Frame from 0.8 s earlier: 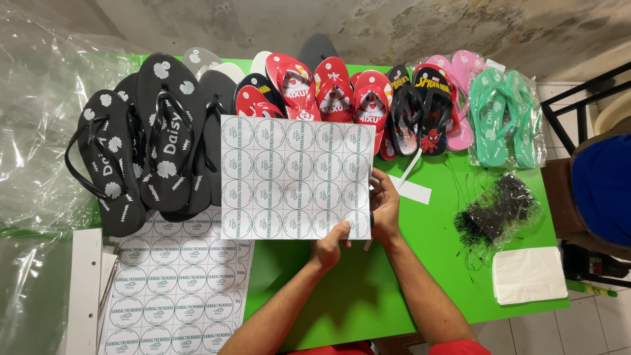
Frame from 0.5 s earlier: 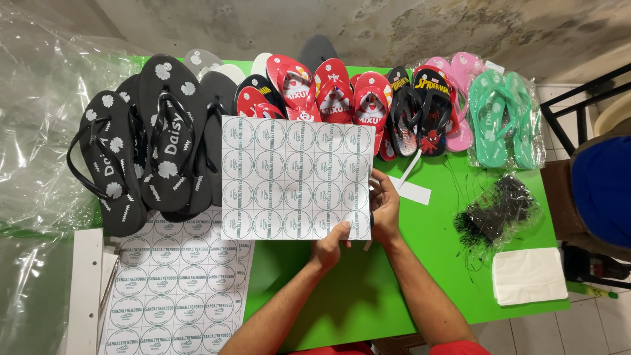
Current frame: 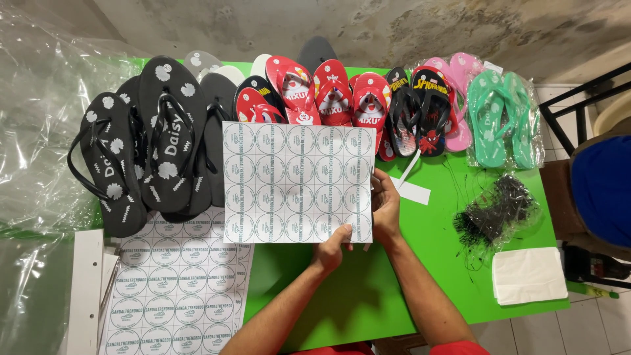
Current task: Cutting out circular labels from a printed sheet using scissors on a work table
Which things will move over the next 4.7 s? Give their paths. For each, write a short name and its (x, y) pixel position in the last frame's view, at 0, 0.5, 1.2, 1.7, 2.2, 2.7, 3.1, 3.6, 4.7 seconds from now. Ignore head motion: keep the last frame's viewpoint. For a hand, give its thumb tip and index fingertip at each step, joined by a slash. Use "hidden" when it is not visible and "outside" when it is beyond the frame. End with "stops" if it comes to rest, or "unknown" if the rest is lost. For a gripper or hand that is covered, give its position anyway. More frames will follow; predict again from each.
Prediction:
printed sheet of circular labels: (299, 183) (299, 181) (298, 183) (298, 182) (299, 182) (300, 183) (320, 190) (329, 221) (321, 279)
black-handled scissors: hidden (373, 212) hidden hidden hidden (379, 213) (392, 217) (423, 230) (375, 239)
left hand: (350, 228)/(352, 235) (348, 228)/(350, 238) (349, 228)/(352, 237) (348, 228)/(352, 236) (348, 228)/(352, 236) (353, 225)/(346, 212) (362, 249)/(363, 234) (370, 274)/(364, 252) (314, 245)/(314, 247)
right hand: (346, 206)/(366, 168) (349, 205)/(366, 169) (347, 203)/(366, 167) (348, 201)/(366, 167) (347, 206)/(366, 168) (357, 210)/(370, 168) (374, 222)/(376, 173) (389, 231)/(380, 183) (379, 263)/(341, 227)

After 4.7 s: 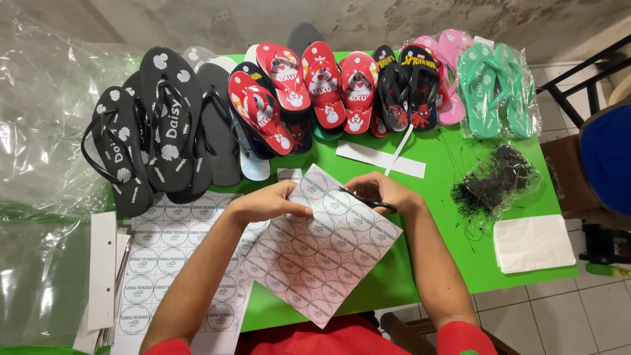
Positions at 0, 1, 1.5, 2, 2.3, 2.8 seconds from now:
black-handled scissors: (367, 199) (354, 195) (357, 201) stops
left hand: (311, 212)/(311, 215) (322, 197)/(319, 202) (317, 195)/(312, 203) (319, 196)/(309, 207) (320, 197)/(305, 208) (319, 199)/(301, 208)
right hand: (369, 218)/(335, 192) (354, 223)/(326, 187) stops

